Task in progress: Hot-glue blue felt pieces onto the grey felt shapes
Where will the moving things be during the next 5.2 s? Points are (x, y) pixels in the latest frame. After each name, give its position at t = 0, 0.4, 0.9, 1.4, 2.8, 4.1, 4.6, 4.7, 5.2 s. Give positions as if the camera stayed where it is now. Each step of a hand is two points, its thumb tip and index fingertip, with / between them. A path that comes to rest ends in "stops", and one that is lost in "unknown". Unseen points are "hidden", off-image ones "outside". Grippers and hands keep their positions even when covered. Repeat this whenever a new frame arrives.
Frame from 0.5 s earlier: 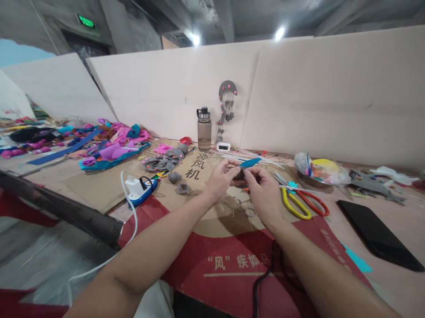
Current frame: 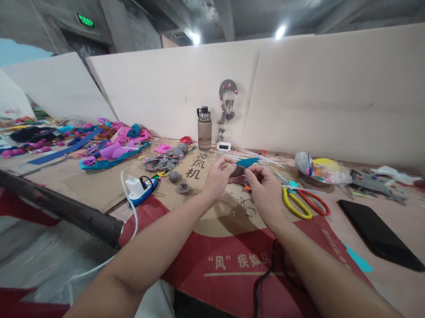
left hand: (239, 164)/(234, 165) (239, 164)/(233, 164) (238, 165)/(234, 166) (237, 166)/(235, 166) (249, 178)/(243, 172) (245, 170)/(240, 170) (246, 173)/(239, 172) stops

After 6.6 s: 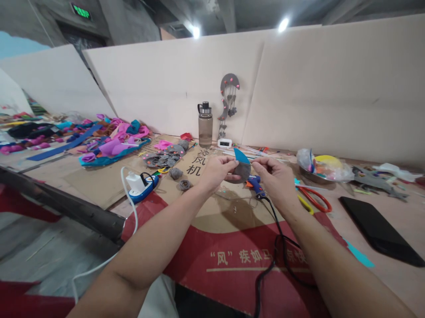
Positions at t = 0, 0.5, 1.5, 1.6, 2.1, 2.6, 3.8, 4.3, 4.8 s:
grey felt crescent with blue tip: (243, 166) (240, 165) (232, 160) (232, 160) (240, 166) (241, 168) (247, 170) (246, 168) (252, 169)
left hand: (240, 162)/(241, 165) (237, 161)/(239, 164) (230, 155)/(230, 159) (229, 154)/(230, 158) (239, 162)/(241, 164) (239, 163)/(239, 167) (244, 168)/(245, 166) (250, 168)/(247, 167) (231, 151)/(228, 156)
right hand: (254, 163)/(251, 165) (248, 167)/(249, 164) (251, 164)/(260, 180) (248, 166)/(257, 177) (244, 169)/(247, 166) (251, 165)/(249, 168) (253, 166)/(262, 172) (251, 166)/(257, 171) (258, 163)/(265, 169)

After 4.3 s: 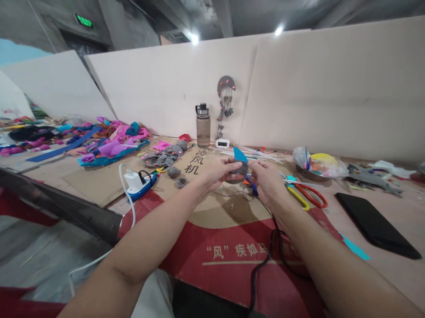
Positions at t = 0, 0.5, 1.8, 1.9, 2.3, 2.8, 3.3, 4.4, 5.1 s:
grey felt crescent with blue tip: (242, 164) (248, 166) (249, 162) (252, 163) (258, 161) (258, 161) (249, 162) (242, 164) (240, 163)
left hand: (245, 164)/(243, 163) (227, 148)/(224, 153) (243, 175)/(242, 176) (249, 179)/(245, 179) (247, 202)/(245, 203) (248, 212)/(252, 209) (240, 159)/(238, 163) (241, 163)/(240, 164) (242, 159)/(233, 160)
right hand: (246, 162)/(252, 167) (253, 159)/(260, 165) (254, 159)/(256, 165) (258, 157)/(261, 165) (266, 157)/(272, 163) (264, 158)/(269, 163) (257, 156)/(258, 163) (247, 160)/(246, 164) (244, 161)/(246, 166)

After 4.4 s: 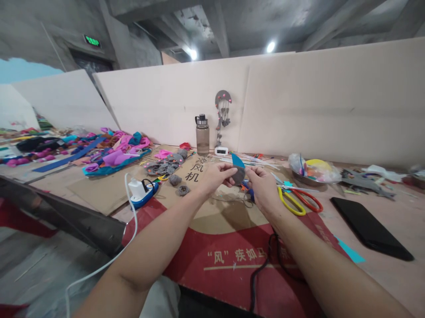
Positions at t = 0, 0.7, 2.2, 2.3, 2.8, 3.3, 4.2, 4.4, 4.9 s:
grey felt crescent with blue tip: (239, 171) (237, 170) (238, 170) (237, 169) (215, 151) (221, 156) stops
blue hot glue gun: (248, 188) (248, 188) hidden hidden (247, 186) (259, 167) (244, 162) stops
left hand: (238, 170)/(238, 171) (239, 167)/(231, 168) (240, 167)/(236, 167) (237, 165)/(234, 166) (211, 146)/(210, 150) (220, 151)/(218, 155) (219, 154)/(218, 157) stops
right hand: (244, 168)/(243, 171) (241, 169)/(243, 173) (239, 170)/(239, 172) (238, 171)/(239, 173) (249, 178)/(254, 187) (252, 178)/(256, 176) (240, 171)/(240, 159) stops

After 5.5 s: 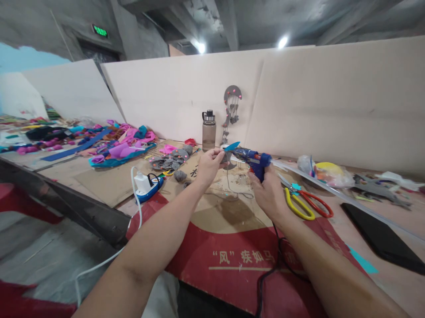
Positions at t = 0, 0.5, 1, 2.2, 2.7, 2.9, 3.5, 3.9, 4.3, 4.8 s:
grey felt crescent with blue tip: (228, 155) (227, 154) (228, 155) (244, 165) (245, 165) stops
blue hot glue gun: (257, 161) (259, 161) (260, 168) (260, 188) stops
left hand: (227, 151)/(226, 153) (225, 150)/(225, 152) (225, 151)/(226, 152) (243, 162)/(242, 163) stops
right hand: (251, 172)/(252, 160) (252, 170)/(254, 157) (250, 174)/(252, 176) (246, 170)/(247, 171) (251, 168)/(249, 172) (252, 167)/(249, 171) (253, 167)/(250, 170) (256, 166)/(256, 168) stops

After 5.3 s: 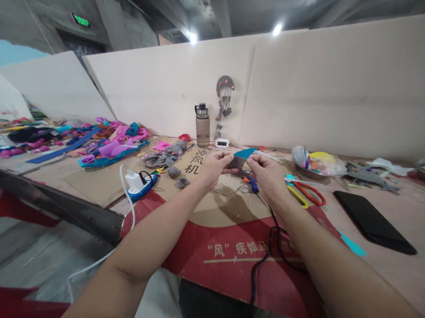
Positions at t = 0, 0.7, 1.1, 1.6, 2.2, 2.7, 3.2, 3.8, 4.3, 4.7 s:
grey felt crescent with blue tip: (240, 161) (241, 163) (239, 164) (242, 163) (242, 167) (239, 167) (243, 164) (211, 145) (215, 144) (238, 157)
left hand: (236, 155)/(235, 157) (236, 155)/(237, 156) (237, 155)/(236, 159) (239, 162)/(234, 155) (242, 169)/(243, 164) (243, 165)/(240, 166) (244, 164)/(243, 166) (206, 138)/(203, 144) (210, 138)/(206, 144) (234, 158)/(236, 159)
right hand: (246, 158)/(248, 162) (246, 158)/(252, 162) (243, 161)/(247, 163) (247, 157)/(252, 161) (244, 162)/(242, 164) (242, 162)/(242, 165) (244, 161)/(244, 165) (220, 182)/(221, 187) (224, 195)/(232, 204) (232, 168)/(241, 162)

